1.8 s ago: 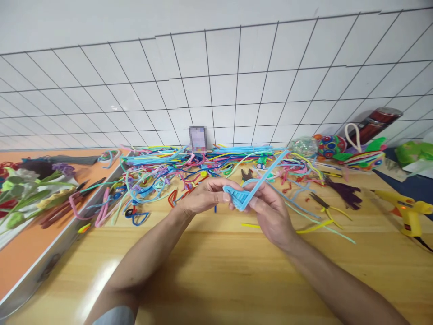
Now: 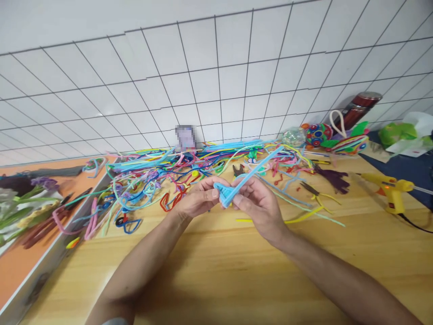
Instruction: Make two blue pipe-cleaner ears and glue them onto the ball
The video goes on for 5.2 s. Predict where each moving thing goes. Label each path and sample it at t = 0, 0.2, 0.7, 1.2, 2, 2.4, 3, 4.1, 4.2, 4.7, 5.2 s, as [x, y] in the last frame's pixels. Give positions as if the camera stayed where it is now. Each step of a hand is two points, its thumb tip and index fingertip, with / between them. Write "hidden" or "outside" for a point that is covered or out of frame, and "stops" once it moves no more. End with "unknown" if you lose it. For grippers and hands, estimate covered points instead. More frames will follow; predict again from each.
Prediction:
blue woven triangular pipe-cleaner ear: [225, 193] [226, 193] [231, 182] [235, 185] [228, 225] stops
long light-blue bent pipe cleaner: [241, 183] [241, 182] [240, 171] [246, 169] [237, 181] [235, 189] [234, 188] [226, 191] [227, 190] [231, 196] [232, 193]
left hand: [219, 192]/[225, 191] [221, 193]/[227, 191] [230, 191]/[232, 178] [234, 194]/[236, 181] [220, 227]/[223, 212] [230, 201]/[230, 204] [231, 199]/[230, 203] [221, 173]/[222, 178] [220, 173]/[222, 178] [227, 185]/[229, 187] [230, 187]/[229, 191]
right hand: [233, 195]/[233, 189] [236, 194]/[235, 190] [241, 182]/[243, 180] [238, 183]/[241, 186] [231, 191]/[236, 193] [229, 198]/[229, 202] [230, 196]/[230, 200] [225, 197]/[227, 195] [225, 194]/[231, 188] [228, 190]/[231, 191] [229, 192]/[232, 195]

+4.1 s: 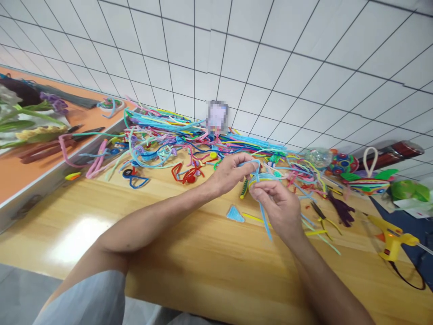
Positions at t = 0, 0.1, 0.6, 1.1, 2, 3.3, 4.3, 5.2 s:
long light-blue bent pipe cleaner: [257, 183] [260, 183] [260, 190] [263, 188] [267, 185] [265, 185] [266, 186] [268, 174]
left hand: [263, 164]/[255, 170] [264, 163]/[256, 169] [261, 178]/[262, 180] [265, 181]/[261, 184] [269, 189]/[260, 184] [263, 185]/[258, 186] [264, 182]/[257, 184] [262, 193]/[255, 193]
right hand: [253, 189]/[254, 188] [256, 186]/[261, 182] [259, 183]/[259, 185] [259, 186]/[260, 190] [265, 186]/[265, 190] [264, 189]/[261, 178] [262, 188]/[264, 175] [262, 184]/[264, 188]

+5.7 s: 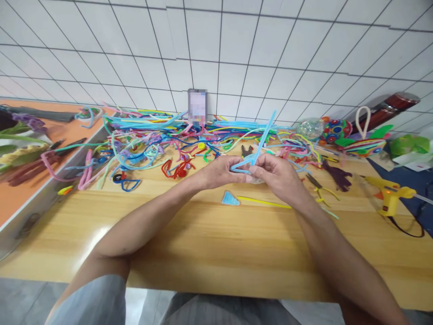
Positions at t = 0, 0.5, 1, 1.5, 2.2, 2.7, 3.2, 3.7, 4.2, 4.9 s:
blue woven triangular pipe-cleaner ear: [230, 199] [231, 198] [241, 192] [241, 198] [242, 199] [242, 202] [243, 201] [245, 200] [246, 203] [244, 207]
long light-blue bent pipe cleaner: [256, 158] [262, 187] [268, 188] [260, 188] [253, 191] [249, 191] [250, 193] [252, 193] stops
left hand: [252, 179]/[243, 175] [228, 201]/[229, 198] [245, 194]/[232, 191] [247, 208]/[244, 189] [243, 209]/[247, 194] [245, 214]/[249, 191] [247, 212]/[251, 192] [245, 210]/[250, 194] [245, 211]/[251, 199] [241, 214]/[254, 199]
right hand: [249, 168]/[255, 173] [256, 200]/[260, 204] [259, 196]/[263, 200] [251, 197]/[255, 199] [245, 202]/[250, 200] [244, 203]/[248, 201] [244, 203]/[248, 199] [248, 201]/[248, 196] [253, 199]/[251, 197] [248, 207]/[251, 207]

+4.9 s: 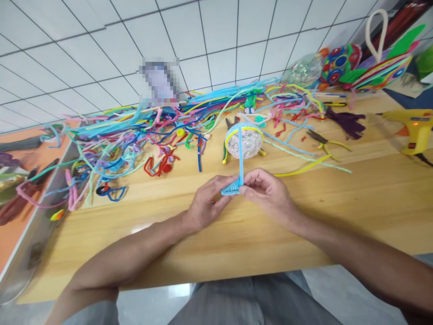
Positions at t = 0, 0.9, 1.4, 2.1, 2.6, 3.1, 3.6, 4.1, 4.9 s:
long light-blue bent pipe cleaner: [242, 175] [239, 177] [238, 177] [237, 177] [236, 180] [236, 182] [236, 183] [238, 188] [242, 183]
left hand: [234, 196]/[242, 177] [235, 192]/[239, 182] [234, 190]/[239, 183] [235, 195]/[243, 186] [235, 192]/[243, 185] [238, 192]/[243, 188] [238, 194]/[240, 188] [241, 197]/[242, 190] [238, 195]/[238, 189]

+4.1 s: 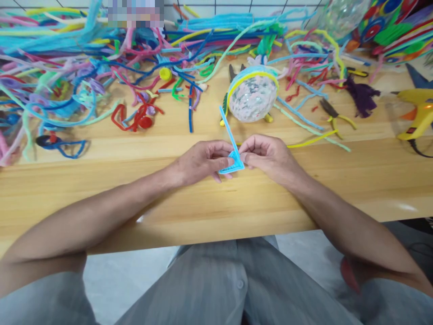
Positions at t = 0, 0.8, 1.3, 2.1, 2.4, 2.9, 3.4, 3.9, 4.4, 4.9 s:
blue woven triangular pipe-cleaner ear: [233, 162] [237, 160] [237, 160] [236, 177] stops
long light-blue bent pipe cleaner: [237, 154] [244, 148] [248, 149] [236, 159] [235, 162] [229, 159] [233, 152] stops
left hand: [242, 164]/[240, 158] [239, 161]/[238, 155] [243, 163]/[232, 166] [237, 144]/[228, 151] [241, 152]/[227, 152] [229, 136]/[218, 142] [238, 141]/[225, 145] [241, 152]/[232, 156] [239, 153]/[231, 157] [238, 154]/[232, 157]
right hand: [236, 158]/[241, 156] [235, 158]/[247, 155] [237, 156]/[247, 152] [239, 163]/[234, 168] [238, 166]/[231, 172] [236, 169]/[229, 175] [226, 161]/[240, 156] [236, 154]/[237, 154] [238, 155]/[239, 158] [236, 156]/[239, 162]

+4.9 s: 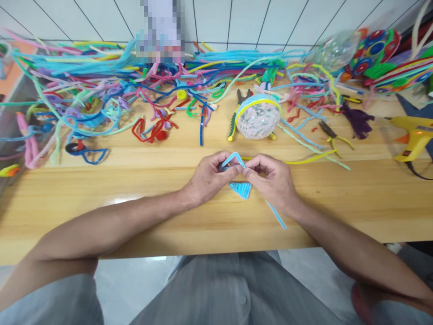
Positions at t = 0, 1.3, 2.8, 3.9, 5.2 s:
blue woven triangular pipe-cleaner ear: [242, 190] [242, 190] [242, 190] [246, 168] [217, 100]
long light-blue bent pipe cleaner: [243, 165] [243, 173] [244, 163] [258, 159] [241, 63]
left hand: [245, 168]/[238, 170] [242, 165]/[234, 168] [246, 183]/[242, 185] [241, 178]/[244, 171] [217, 116]/[222, 89]
right hand: [242, 169]/[245, 175] [244, 171]/[245, 169] [237, 176]/[243, 172] [250, 167]/[260, 169] [225, 86]/[244, 111]

